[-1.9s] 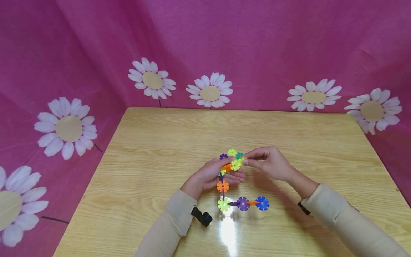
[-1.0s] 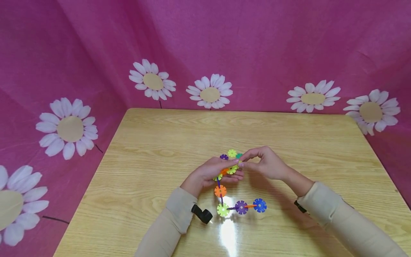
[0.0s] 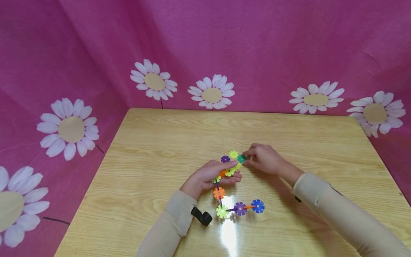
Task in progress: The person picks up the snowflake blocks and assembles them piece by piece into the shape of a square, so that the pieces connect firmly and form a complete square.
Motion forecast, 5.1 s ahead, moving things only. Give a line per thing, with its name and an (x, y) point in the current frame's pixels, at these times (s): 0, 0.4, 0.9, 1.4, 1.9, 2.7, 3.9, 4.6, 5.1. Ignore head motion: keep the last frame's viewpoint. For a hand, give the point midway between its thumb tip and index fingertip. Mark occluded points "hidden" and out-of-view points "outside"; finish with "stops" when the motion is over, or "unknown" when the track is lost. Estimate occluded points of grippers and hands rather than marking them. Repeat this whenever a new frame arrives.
green snowflake block: (241, 158) (242, 159) (242, 159) (242, 157) (247, 160) (247, 166) (243, 166) (240, 165) (239, 160)
right hand: (244, 159) (241, 158) (243, 158) (244, 154) (249, 156) (249, 161) (244, 156) (233, 153) (240, 153)

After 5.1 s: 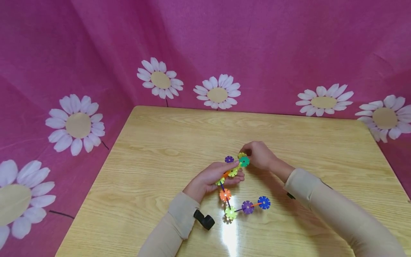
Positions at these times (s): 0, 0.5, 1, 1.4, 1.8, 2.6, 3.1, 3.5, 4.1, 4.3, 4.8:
multicolored snowflake block assembly: (225, 195) (232, 186) (234, 182) (238, 190) (239, 191) (241, 191) (242, 196) stops
yellow snowflake block: (239, 167) (235, 156) (231, 151) (232, 160) (231, 162) (231, 163) (233, 165) stops
green snowflake block: (244, 161) (237, 149) (232, 144) (235, 152) (233, 154) (232, 155) (236, 159) stops
yellow snowflake block: (242, 155) (259, 155) (263, 167) (263, 166) (261, 165) (256, 156) (245, 159) (245, 159) stops
left hand: (242, 165) (238, 154) (235, 149) (237, 156) (237, 155) (236, 156) (239, 160) stops
right hand: (244, 154) (257, 154) (263, 165) (262, 165) (260, 165) (256, 155) (247, 161) (247, 162) stops

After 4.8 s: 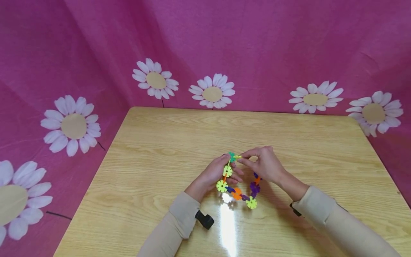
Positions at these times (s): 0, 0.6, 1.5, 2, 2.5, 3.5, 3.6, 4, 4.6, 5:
yellow snowflake block: (229, 163) (225, 173) (220, 173) stops
green snowflake block: (231, 157) (224, 163) (220, 164) stops
yellow snowflake block: (238, 157) (235, 160) (230, 165) stops
right hand: (240, 159) (236, 165) (235, 159) (233, 165) (233, 164) (232, 159) (233, 158) (238, 157) (240, 159) (240, 160)

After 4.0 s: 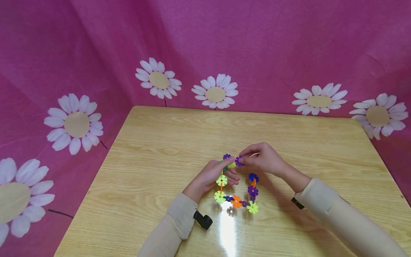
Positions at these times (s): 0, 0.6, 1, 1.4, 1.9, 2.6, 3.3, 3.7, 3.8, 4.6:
right hand: (241, 158) (243, 160) (243, 161) (245, 162) (243, 162) (243, 160) (242, 158) (236, 156) (236, 156) (230, 155)

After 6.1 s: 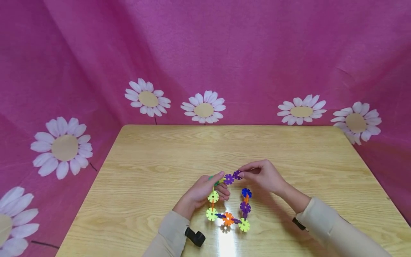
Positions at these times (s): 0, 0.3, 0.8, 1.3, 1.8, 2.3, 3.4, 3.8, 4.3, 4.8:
multicolored snowflake block assembly: (228, 219) (227, 218) (228, 219) (228, 219) (229, 219) (230, 215) (231, 215) (232, 216) (233, 217) (239, 215)
yellow snowflake block: (213, 188) (212, 189) (213, 189) (213, 189) (213, 189) (213, 187) (213, 189) (214, 190) (215, 190) (224, 190)
green snowflake block: (212, 179) (211, 179) (212, 179) (212, 179) (211, 178) (211, 177) (215, 184) (213, 180) (214, 179) (225, 183)
purple snowflake block: (229, 179) (228, 178) (229, 179) (228, 179) (229, 178) (227, 175) (228, 180) (229, 180) (231, 181) (237, 182)
purple snowflake block: (238, 175) (240, 176) (237, 177) (236, 177) (235, 177) (235, 173) (236, 179) (237, 179) (238, 181) (244, 181)
right hand: (241, 171) (243, 172) (241, 174) (240, 176) (239, 176) (246, 177) (245, 174) (246, 175) (246, 176) (250, 175)

